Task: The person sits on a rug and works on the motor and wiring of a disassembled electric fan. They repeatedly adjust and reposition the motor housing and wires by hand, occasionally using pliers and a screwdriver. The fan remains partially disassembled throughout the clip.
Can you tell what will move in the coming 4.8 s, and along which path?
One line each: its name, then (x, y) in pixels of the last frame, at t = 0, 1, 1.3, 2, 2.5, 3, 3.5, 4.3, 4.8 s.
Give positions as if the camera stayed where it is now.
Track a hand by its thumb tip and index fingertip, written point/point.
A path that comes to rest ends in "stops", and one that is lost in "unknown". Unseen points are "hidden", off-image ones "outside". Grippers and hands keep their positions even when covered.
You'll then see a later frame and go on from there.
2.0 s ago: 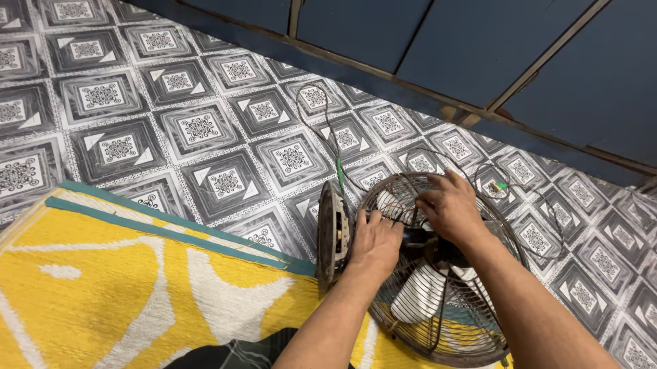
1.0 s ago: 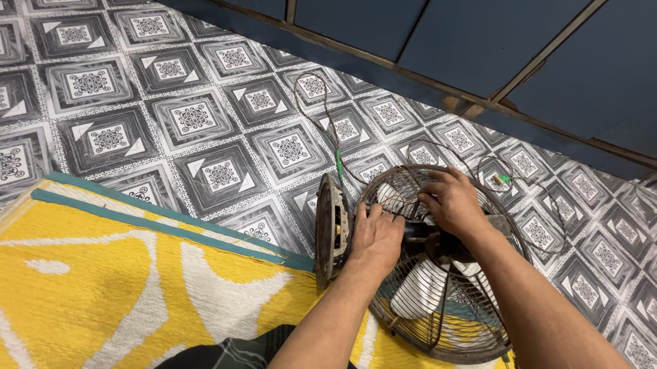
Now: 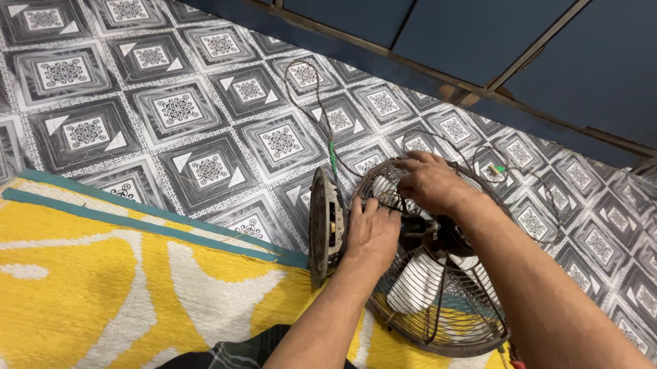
electric table fan: (429, 249) (432, 247) (435, 246) (439, 252) stops
right hand: (399, 197)/(397, 194) (411, 197)/(410, 192) (414, 200)/(409, 194) (416, 211)/(411, 203) (426, 250)/(409, 202) (424, 245)/(413, 200) (451, 251)/(461, 184) (440, 247)/(451, 188) (415, 238)/(418, 208)

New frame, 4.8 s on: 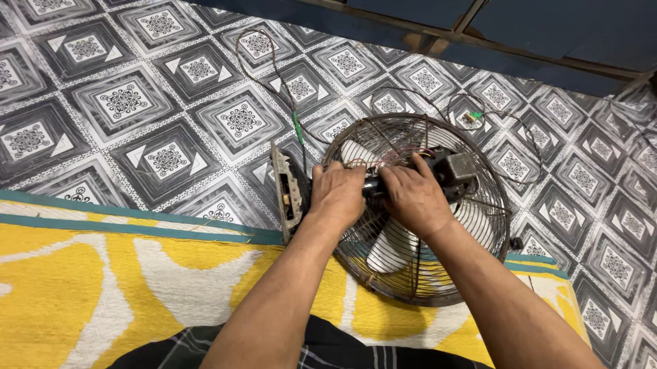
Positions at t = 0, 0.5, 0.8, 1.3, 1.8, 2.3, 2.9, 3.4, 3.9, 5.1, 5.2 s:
left hand: (360, 200)/(360, 184) (364, 200)/(372, 166) (376, 203)/(371, 172) (368, 208)/(372, 179) (372, 208)/(374, 182) (380, 210)/(371, 179) (370, 198)/(369, 184) (365, 199)/(368, 188) (366, 197)/(368, 176) (355, 200)/(358, 189) (355, 199)/(358, 198)
right hand: (383, 196)/(383, 166) (388, 202)/(389, 169) (386, 202)/(387, 168) (411, 196)/(406, 143) (407, 196)/(404, 141) (394, 210)/(382, 158) (389, 209)/(379, 175) (392, 208)/(383, 180) (395, 200)/(386, 179) (390, 199)/(373, 173) (391, 199)/(373, 174)

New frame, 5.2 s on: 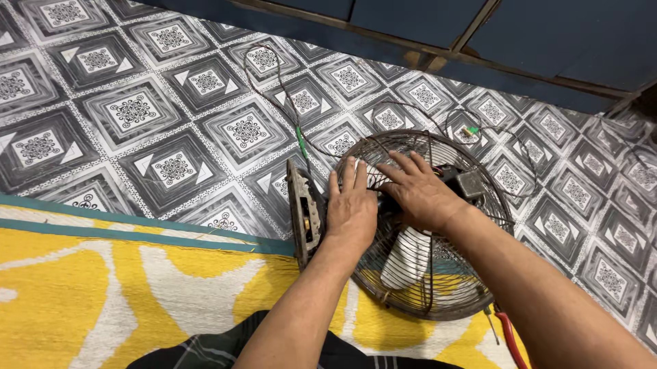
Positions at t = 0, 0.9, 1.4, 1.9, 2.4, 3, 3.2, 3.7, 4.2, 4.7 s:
left hand: (363, 211)/(365, 209) (372, 207)/(372, 197) (379, 217)/(373, 197) (380, 210)/(382, 188) (385, 217)/(379, 199) (375, 212)/(379, 195) (377, 204)/(379, 190) (375, 210)/(378, 195) (380, 219)/(377, 187) (371, 209)/(375, 197)
right hand: (398, 210)/(380, 186) (397, 210)/(385, 183) (399, 217)/(383, 182) (393, 216)/(385, 185) (394, 220)/(388, 186) (397, 215)/(387, 187) (402, 211)/(390, 186) (400, 211)/(394, 188) (406, 212)/(396, 179) (399, 207)/(387, 189)

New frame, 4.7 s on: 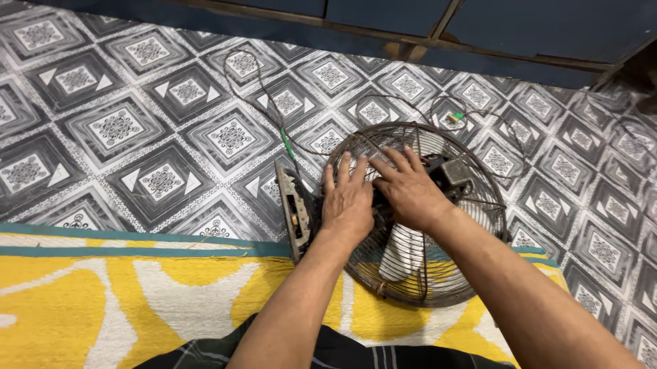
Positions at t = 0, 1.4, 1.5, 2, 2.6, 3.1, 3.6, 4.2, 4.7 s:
electric table fan: (411, 210) (438, 211) (438, 211) (438, 211) (438, 211) (438, 211) (435, 208) (421, 205) (426, 207)
left hand: (361, 204)/(364, 191) (350, 224)/(349, 177) (350, 223)/(349, 175) (398, 175)/(383, 128) (383, 222)/(375, 163) (354, 193)/(333, 145) (327, 175)/(287, 144) (365, 164)/(355, 147) (365, 133)/(363, 127)
right hand: (388, 199)/(376, 182) (531, 236)/(557, 203) (534, 236)/(559, 202) (532, 232)/(553, 202) (488, 224)/(513, 200) (482, 224)/(504, 199) (424, 172)/(449, 147) (417, 171)/(443, 147) (411, 178)/(443, 147)

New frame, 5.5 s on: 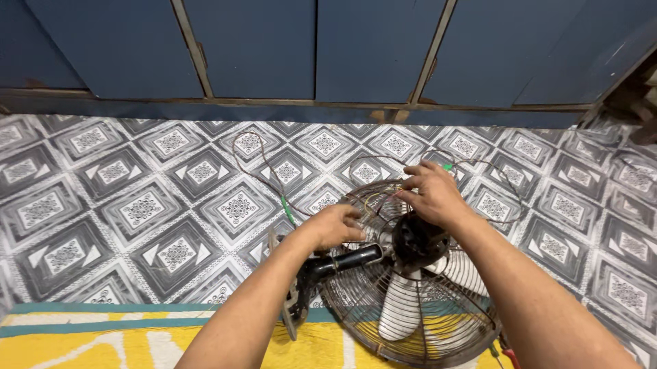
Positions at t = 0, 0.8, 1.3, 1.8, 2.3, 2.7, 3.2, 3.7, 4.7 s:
left hand: (364, 236)/(359, 211) (329, 221)/(328, 220) (372, 221)/(392, 190) (371, 208)/(364, 188) (363, 278)/(357, 228) (355, 298)/(346, 248) (355, 296)/(344, 246) (356, 297)/(346, 247) (345, 283)/(328, 232)
right hand: (399, 196)/(401, 190) (414, 189)/(417, 180) (433, 186)/(440, 179) (431, 188)/(440, 179) (558, 262)/(570, 240) (577, 270)/(593, 255) (579, 271)/(599, 260) (563, 294)/(579, 275) (578, 340)/(594, 306)

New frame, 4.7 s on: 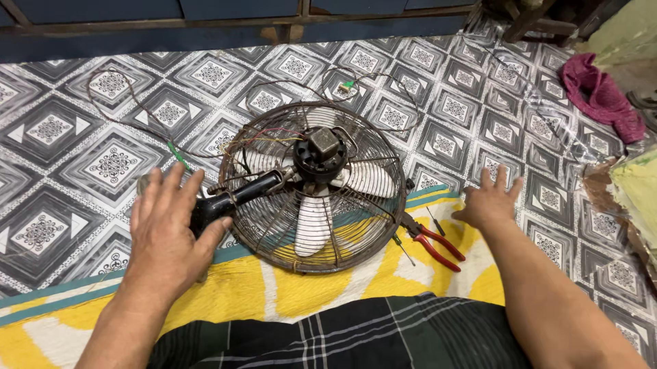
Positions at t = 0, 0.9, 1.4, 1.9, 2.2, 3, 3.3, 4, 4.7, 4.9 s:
green-handled screwdriver: (402, 248) (402, 248) (402, 248) (402, 248) (402, 248) (359, 232) (326, 209) (307, 230) (326, 190) (340, 168)
small black screwdriver: (436, 223) (373, 164) (276, 225) hidden hidden (297, 302) stops
left hand: (228, 223)/(197, 173) (247, 217)/(232, 175) (273, 229)/(274, 219) (278, 238)/(284, 238) (296, 276)/(310, 274) (291, 284)/(298, 278) (314, 257)/(308, 233) (270, 242)/(280, 243) (272, 225)/(265, 225) (262, 220)/(254, 210)
right hand: (451, 222)/(463, 192) (386, 169)/(389, 163) (294, 231)/(290, 217) (350, 191)/(352, 172) (417, 233)/(420, 222) (366, 237)/(369, 230) (328, 221)/(323, 214) (321, 236)/(323, 223) (353, 188)/(348, 179) (360, 169)/(359, 158)

